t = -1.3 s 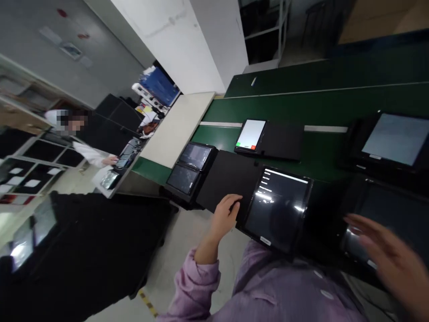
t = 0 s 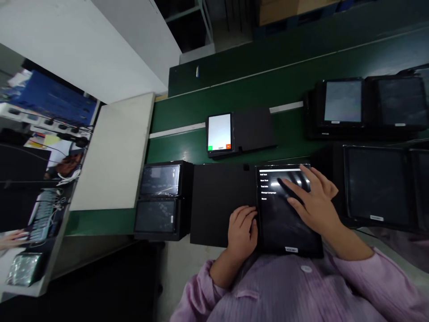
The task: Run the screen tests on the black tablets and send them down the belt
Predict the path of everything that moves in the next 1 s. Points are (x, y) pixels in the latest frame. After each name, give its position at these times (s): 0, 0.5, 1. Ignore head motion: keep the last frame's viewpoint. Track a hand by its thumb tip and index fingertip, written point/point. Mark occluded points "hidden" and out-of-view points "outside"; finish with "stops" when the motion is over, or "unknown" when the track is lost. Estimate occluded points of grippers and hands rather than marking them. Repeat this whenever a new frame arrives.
left hand: (251, 220)/(258, 214) (251, 215)/(259, 210) (219, 221)/(225, 213)
right hand: (289, 195)/(280, 183) (299, 201)/(285, 192) (282, 198)/(273, 188)

